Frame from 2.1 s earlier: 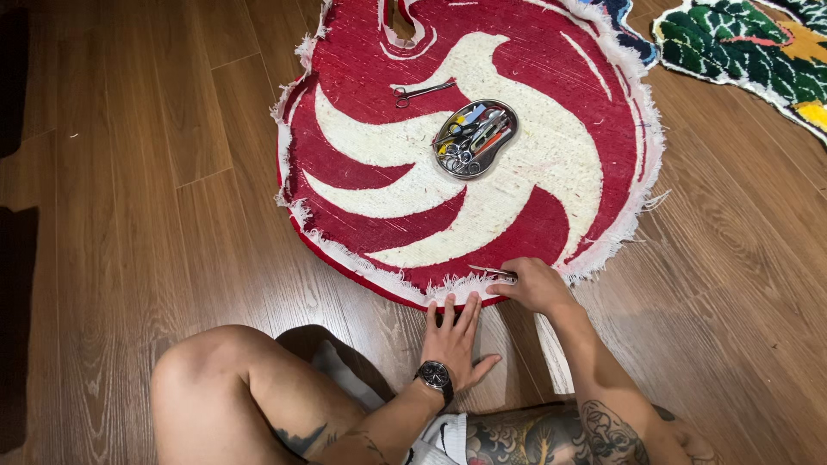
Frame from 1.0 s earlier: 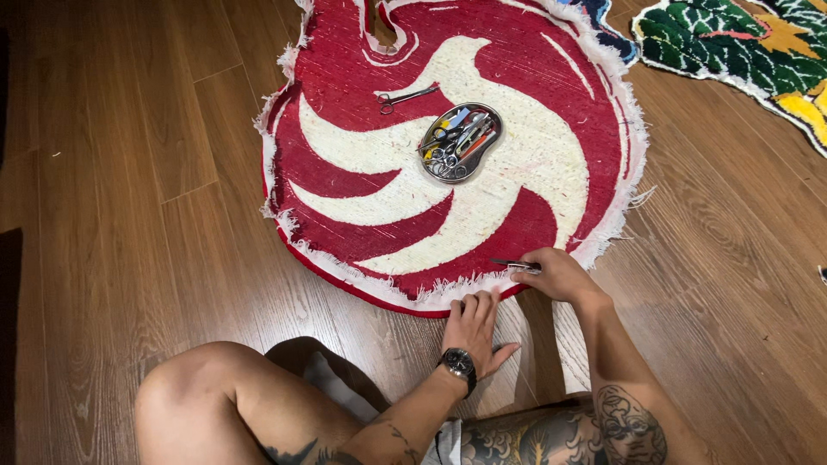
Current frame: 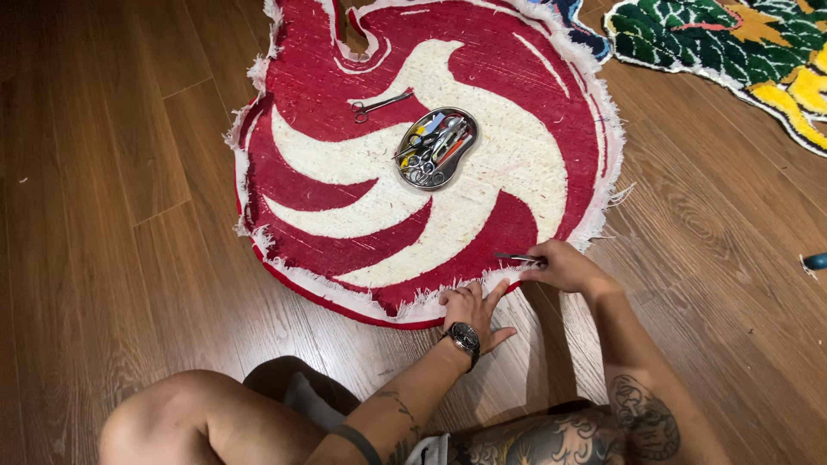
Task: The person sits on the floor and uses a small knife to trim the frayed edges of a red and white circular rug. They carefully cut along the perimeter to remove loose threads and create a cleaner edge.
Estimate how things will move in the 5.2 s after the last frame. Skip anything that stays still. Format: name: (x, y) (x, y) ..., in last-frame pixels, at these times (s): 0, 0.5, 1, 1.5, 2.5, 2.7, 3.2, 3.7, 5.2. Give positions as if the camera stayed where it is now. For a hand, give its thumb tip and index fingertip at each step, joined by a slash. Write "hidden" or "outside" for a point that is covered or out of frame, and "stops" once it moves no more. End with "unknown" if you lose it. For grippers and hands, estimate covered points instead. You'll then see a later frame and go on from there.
small utility knife: (522, 258) (587, 234) (640, 263) (640, 263) (640, 263) (640, 263) (640, 263) (640, 263) (563, 263)
left hand: (515, 333)/(505, 282) (519, 319)/(512, 272) (517, 319)/(514, 270) (531, 326)/(513, 271) (539, 326)/(529, 278) (535, 332)/(526, 281) (536, 332)/(519, 277) (540, 327)/(527, 273) (523, 268)/(519, 265)
right hand: (520, 280)/(529, 272) (570, 246)/(573, 237) (560, 284)/(557, 255) (542, 260)/(547, 256) (533, 271)/(538, 265) (530, 278)/(534, 270) (526, 269)/(525, 261) (530, 264)/(531, 253) (560, 287)/(557, 277)

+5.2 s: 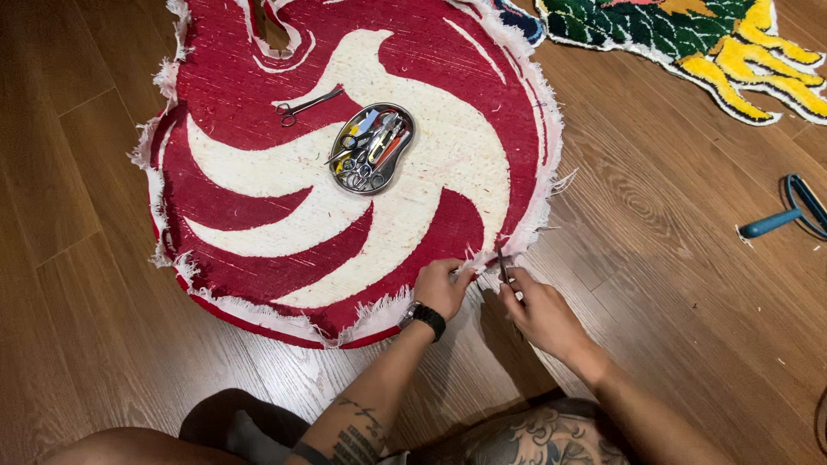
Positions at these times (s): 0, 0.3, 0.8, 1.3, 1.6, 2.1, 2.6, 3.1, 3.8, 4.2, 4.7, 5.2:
small utility knife: (503, 269) (488, 270) (480, 274) (481, 280) (480, 280) (481, 281) (480, 281) (480, 280) (482, 280) (492, 272) (494, 259) (520, 251)
left hand: (472, 270)/(468, 266) (472, 266)/(466, 260) (472, 269)/(466, 265) (474, 271)/(466, 267) (474, 273)/(470, 270) (471, 274)/(470, 273) (467, 271)/(467, 267) (464, 268)/(461, 265) (462, 266)/(458, 265) (466, 275)/(461, 259) (483, 314)/(482, 285) (479, 323)/(469, 274)
right hand: (506, 291)/(503, 280) (493, 295)/(493, 291) (488, 295)/(490, 293) (490, 302)/(492, 300) (491, 302)/(496, 303) (492, 303)/(497, 307) (486, 302)/(494, 302) (488, 298)/(493, 294) (493, 308)/(503, 309) (488, 283)/(489, 283) (484, 270)/(481, 255) (514, 269)/(511, 248)

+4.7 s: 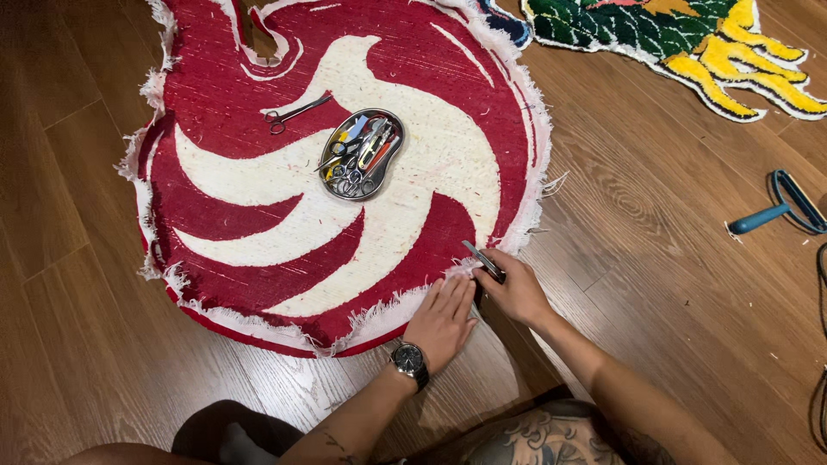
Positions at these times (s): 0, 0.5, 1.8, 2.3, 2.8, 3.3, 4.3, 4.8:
red and white round rug: (344, 168) (343, 168) (364, 166) (291, 191) (300, 183) (283, 175) (237, 184) (244, 188)
small utility knife: (486, 261) (511, 252) (479, 240) (405, 283) (398, 279) (414, 280) (274, 312) (294, 311)
left hand: (476, 317)/(475, 287) (473, 325)/(461, 277) (518, 313)/(475, 273) (411, 371)/(370, 326) (430, 368)/(395, 320) (400, 352)/(363, 310) (300, 377)/(249, 338) (295, 385)/(266, 336)
right hand: (477, 273)/(474, 258) (506, 271)/(503, 250) (484, 261)/(484, 248) (407, 296)/(421, 294) (401, 304)/(414, 288) (401, 297)/(406, 290) (266, 347)/(286, 333) (293, 344)/(309, 331)

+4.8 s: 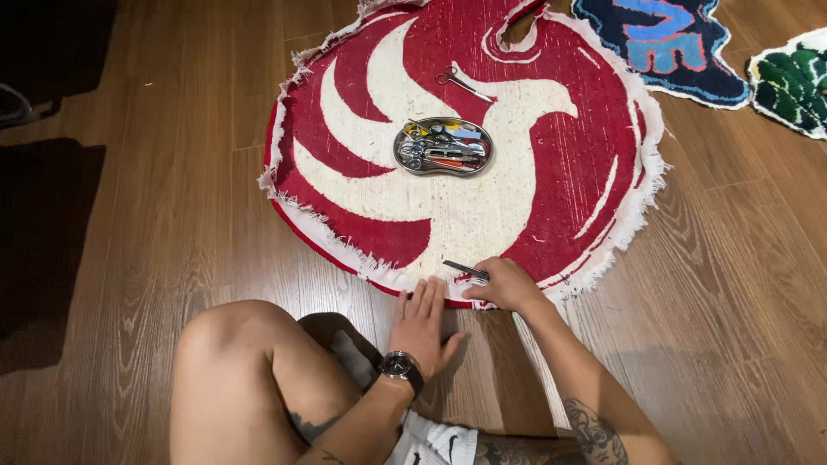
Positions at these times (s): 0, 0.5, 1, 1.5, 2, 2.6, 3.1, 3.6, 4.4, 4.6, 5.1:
red and white round rug: (461, 149) (461, 147) (460, 147) (456, 148) (453, 151) (450, 147) stops
small utility knife: (468, 270) (491, 273) (487, 269) (517, 267) (527, 311) (514, 267) (522, 259) (491, 300) stops
left hand: (465, 334)/(443, 284) (486, 342)/(464, 289) (490, 345)/(474, 290) (480, 311)/(478, 275) (476, 315)/(475, 317) (485, 293)/(483, 285) (477, 279)/(478, 283) (476, 280)/(477, 276) (484, 293)/(481, 292) stops
right hand: (463, 299)/(475, 292) (483, 291)/(495, 297) (483, 293)/(492, 293) (511, 285)/(512, 298) (518, 322)/(522, 322) (500, 282)/(500, 281) (505, 280)/(504, 276) (492, 315)/(495, 324) (491, 329)/(497, 334) (491, 327)/(497, 332) (494, 325)/(502, 330)

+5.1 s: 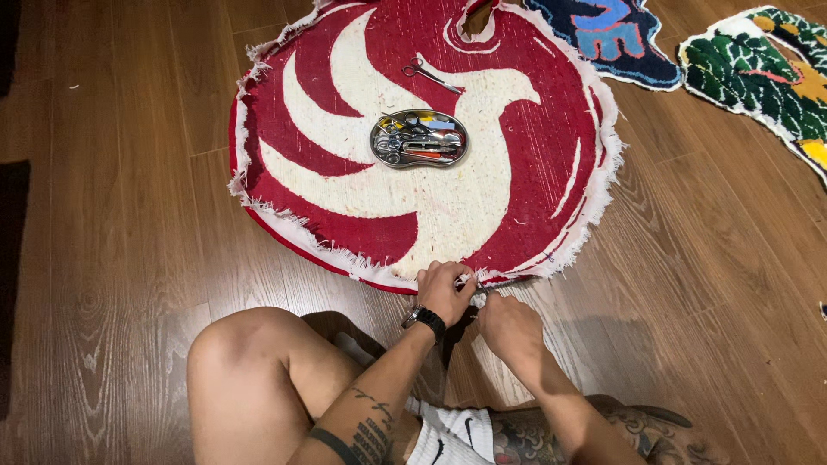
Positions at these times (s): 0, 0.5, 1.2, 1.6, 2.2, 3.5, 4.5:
small utility knife: (483, 289) (481, 293) (482, 294) (482, 294) (481, 299) (480, 249) (491, 258)
left hand: (473, 279)/(471, 279) (471, 282)/(469, 281) (468, 277)/(465, 277) (468, 279)/(463, 279) (470, 288)/(469, 282) (466, 283)/(467, 275) (483, 332)/(472, 282)
right hand: (488, 311)/(494, 314) (487, 316)/(494, 318) (490, 318)/(495, 322) (489, 320)/(494, 323) (486, 321)/(490, 327) (476, 285)/(484, 275) (491, 287)/(499, 280)

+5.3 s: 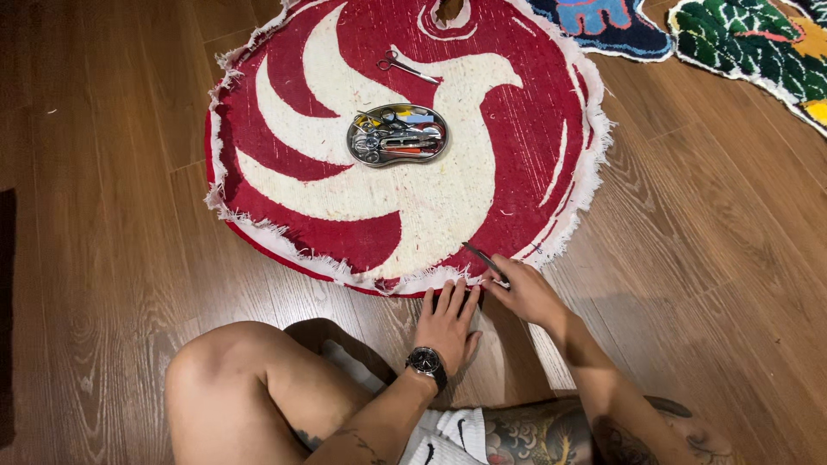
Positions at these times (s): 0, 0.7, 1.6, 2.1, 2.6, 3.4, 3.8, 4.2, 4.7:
small utility knife: (487, 262) (478, 249) (489, 243) (510, 246) (503, 235) (517, 227) (516, 220) (544, 227) (522, 220)
left hand: (479, 336)/(478, 288) (480, 336)/(470, 287) (497, 342)/(481, 287) (505, 338)/(479, 290) (511, 337)/(485, 283) (530, 319)/(504, 271) (541, 307)/(511, 258) (533, 302)/(504, 258) (543, 298)/(505, 258)
right hand: (486, 292)/(496, 282) (480, 282)/(492, 269) (491, 279)/(503, 265) (507, 276)/(521, 266) (500, 268)/(518, 256) (518, 256)/(527, 248) (516, 251)/(525, 239) (554, 254)/(553, 239) (528, 242)/(539, 236)

